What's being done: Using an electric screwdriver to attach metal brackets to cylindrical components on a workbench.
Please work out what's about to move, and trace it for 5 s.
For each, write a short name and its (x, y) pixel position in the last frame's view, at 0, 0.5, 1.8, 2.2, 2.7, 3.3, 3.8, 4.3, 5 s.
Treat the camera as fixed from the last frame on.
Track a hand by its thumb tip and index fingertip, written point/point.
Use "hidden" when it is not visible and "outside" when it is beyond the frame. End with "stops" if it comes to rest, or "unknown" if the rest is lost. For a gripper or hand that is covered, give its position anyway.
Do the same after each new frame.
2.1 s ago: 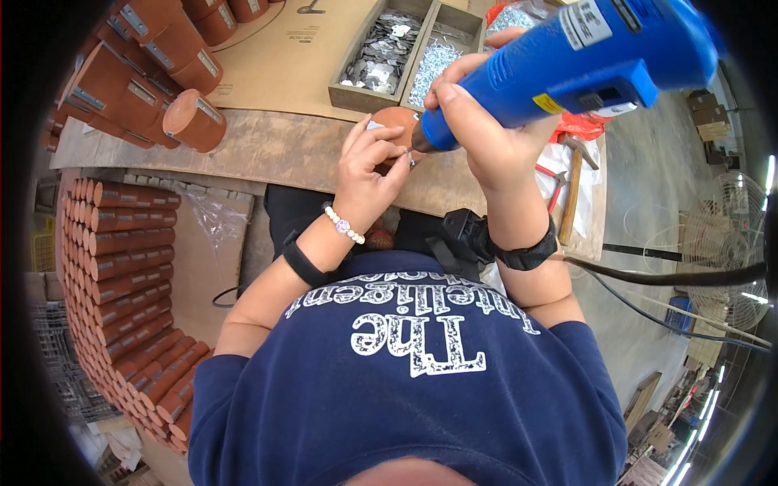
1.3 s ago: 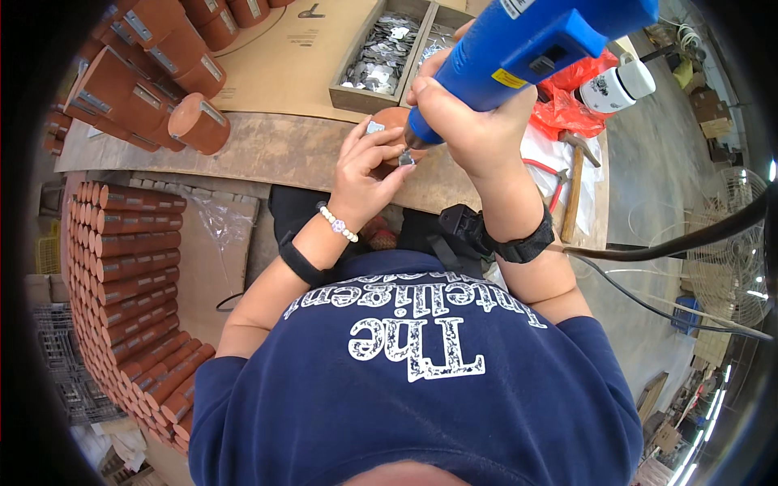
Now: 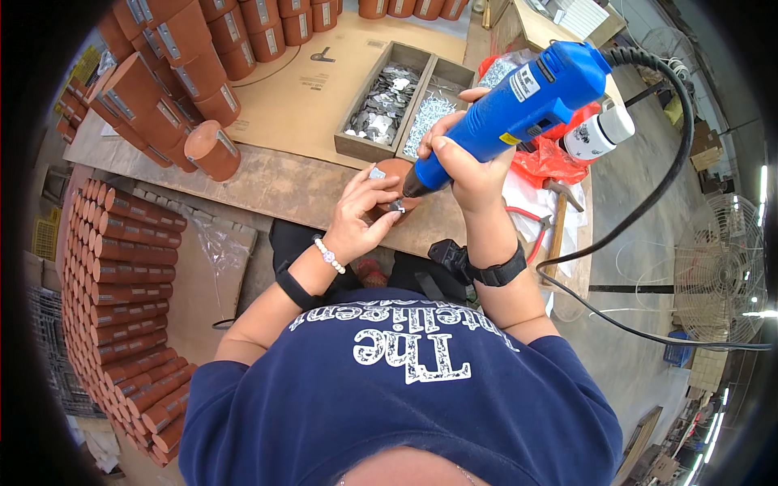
blue electric screwdriver: (508, 115) (585, 173) (618, 246) (608, 245) (602, 244) (612, 251) (601, 243) stops
brown cylinder: (394, 182) (417, 201) (420, 207) (420, 207) (420, 207) (420, 207) (424, 200) (410, 198) (410, 198)
small metal bracket: (396, 207) (409, 216) (405, 204) stops
small silver screw: hidden hidden hidden hidden (445, 211) (455, 235) (458, 214) (462, 216) (464, 222)
left hand: (395, 218)/(394, 197) (408, 239)/(412, 173) (430, 137)/(427, 130) (451, 182)/(452, 176) (436, 214)/(442, 210) (450, 235)/(453, 233) (441, 233)/(428, 173) (408, 168)/(411, 128) (374, 137)/(369, 129)
right hand: (439, 138)/(465, 93) (540, 164)/(571, 127) (600, 231)/(624, 204) (613, 238)/(636, 202) (609, 252)/(634, 193) (600, 255)/(631, 195) (618, 247)/(639, 201) (614, 245)/(636, 200) (616, 251)/(637, 205)

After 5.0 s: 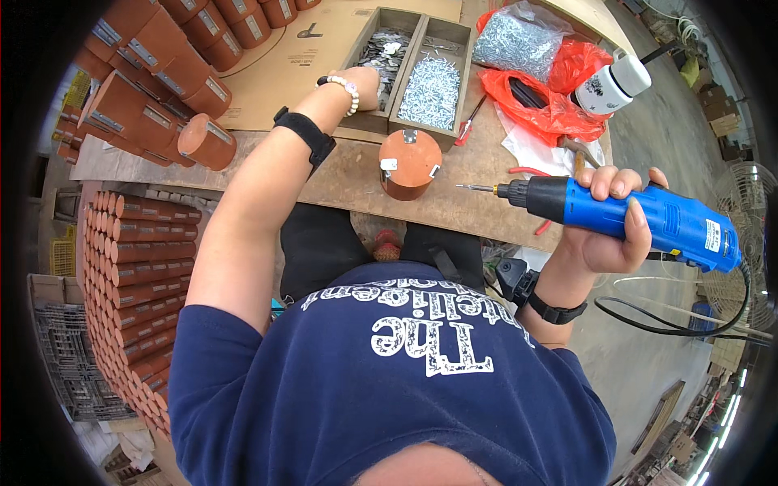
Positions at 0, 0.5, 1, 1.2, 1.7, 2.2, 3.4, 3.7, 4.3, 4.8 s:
blue electric screwdriver: (622, 213) (629, 222) (620, 214) (619, 212) (597, 194) (584, 158) (552, 95) (544, 77) (539, 78) (538, 83)
small metal bracket: hidden hidden (432, 178) (425, 179) (411, 176) stops
small silver screw: (463, 186) (473, 189) (462, 189) (458, 191) (438, 191) (418, 177) hidden hidden hidden hidden
left hand: (372, 106)/(366, 98) (386, 95)/(378, 90) (428, 188)/(437, 168) (414, 187)/(425, 171) (409, 189)/(406, 168) (412, 186)/(408, 170) stops
right hand: (640, 218)/(662, 164) (648, 227)/(668, 174) (638, 217)/(657, 163) (636, 212)/(656, 159) (614, 199)/(630, 139) (558, 150)/(584, 99) (445, 119)/(484, 65) (435, 114)/(474, 57) (431, 114)/(468, 64) (430, 120)/(468, 70)

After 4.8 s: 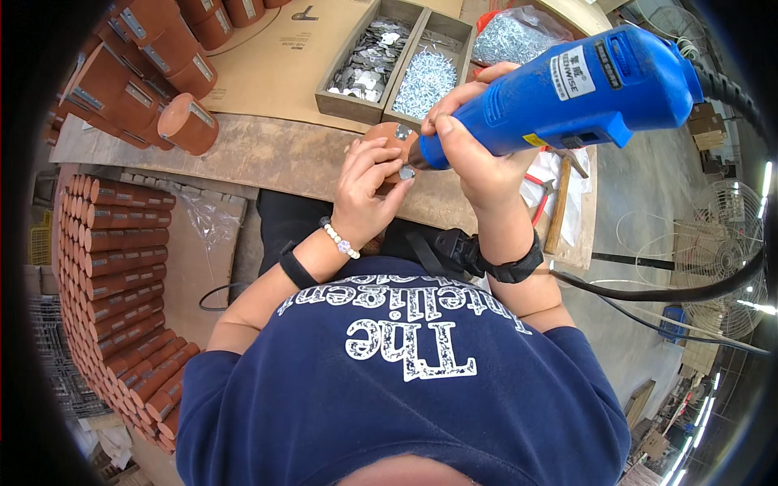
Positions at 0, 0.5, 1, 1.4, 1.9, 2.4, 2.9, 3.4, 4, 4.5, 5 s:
blue electric screwdriver: (562, 97) (560, 91) (581, 134) (594, 171) (595, 176) (553, 152) (499, 140) stops
brown cylinder: (393, 148) (393, 148) (395, 150) (391, 164) (392, 160) (396, 161) (379, 155) (373, 148) stops
small metal bracket: (406, 172) (405, 173) (406, 171) (399, 176) (397, 172) (381, 167) (364, 162) stops
right hand: (439, 118)/(483, 71) (459, 106)/(495, 63) (516, 120)/(547, 83) (553, 151)/(579, 131) (553, 157)/(576, 145) (522, 142)/(540, 138) (474, 143)/(502, 130) (423, 154)/(438, 127) (390, 160)/(402, 134) (391, 160)/(402, 136) (420, 135)/(432, 111)

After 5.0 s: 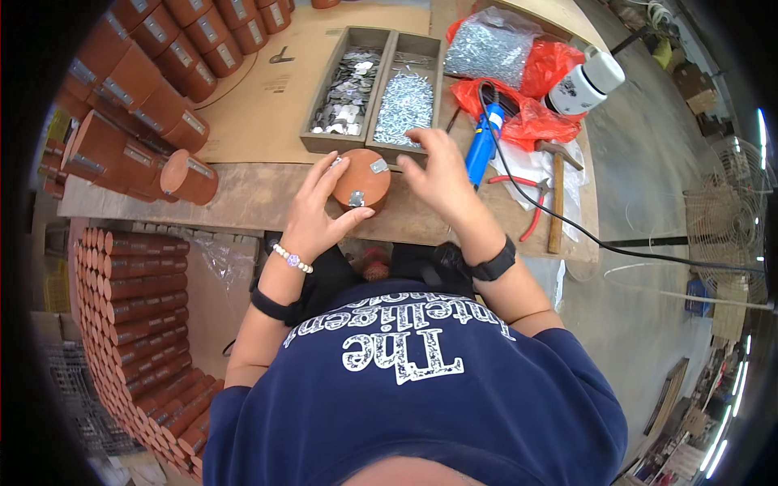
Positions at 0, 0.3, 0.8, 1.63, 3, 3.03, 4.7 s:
brown cylinder: (361, 179) (365, 180) (372, 193) (353, 183) stops
red-handled manual screwdriver: (452, 120) (452, 120) (447, 133) (398, 168) (344, 182) (345, 183) (321, 179)
left hand: (369, 216)/(342, 157) (384, 208)/(351, 152) (368, 221)/(381, 167) (364, 215)/(355, 185) (364, 205)/(352, 186) (364, 205)/(352, 186) (373, 210)/(354, 189)
right hand: (404, 160)/(412, 134) (471, 149)/(473, 136) (448, 155)/(438, 144) (449, 143)/(452, 117) (386, 131)/(397, 165) (386, 131)/(397, 165) (337, 138)/(350, 159)

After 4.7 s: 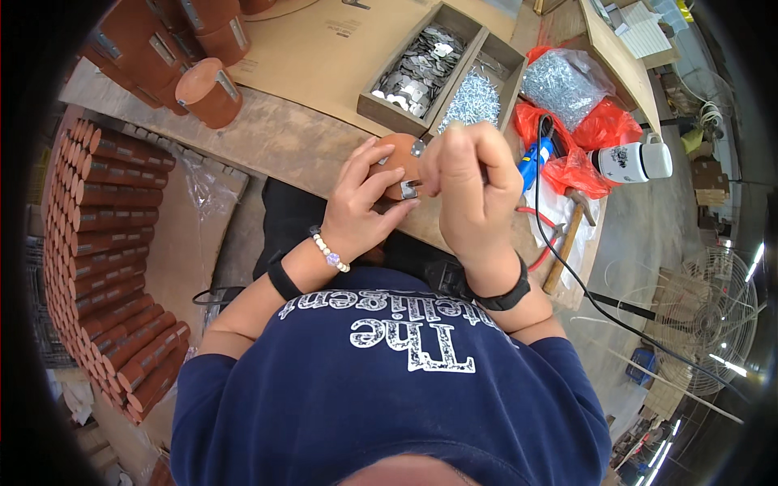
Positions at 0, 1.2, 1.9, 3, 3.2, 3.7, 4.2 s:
red-handled manual screwdriver: (444, 180) (455, 172) (543, 184) (485, 172) stops
left hand: (411, 201)/(403, 174) (405, 198)/(399, 176) (403, 196)/(400, 174) (406, 195)/(396, 171) (404, 200)/(397, 172) (375, 193)/(363, 136) (373, 194)/(366, 147)
right hand: (452, 132)/(448, 157) (480, 124)/(471, 150) (553, 198)/(581, 180) (477, 192)/(481, 186) (497, 215)/(506, 212) outside (577, 460)/outside

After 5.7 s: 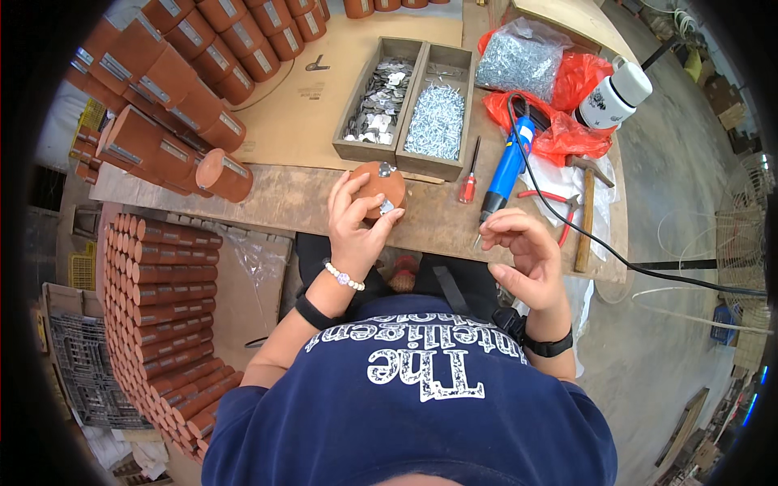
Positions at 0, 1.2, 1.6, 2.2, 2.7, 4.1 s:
right hand: (495, 269)/(494, 226) (467, 244)/(462, 208) (471, 245)/(467, 209) (469, 246)/(465, 211) (465, 248)/(460, 214) unknown

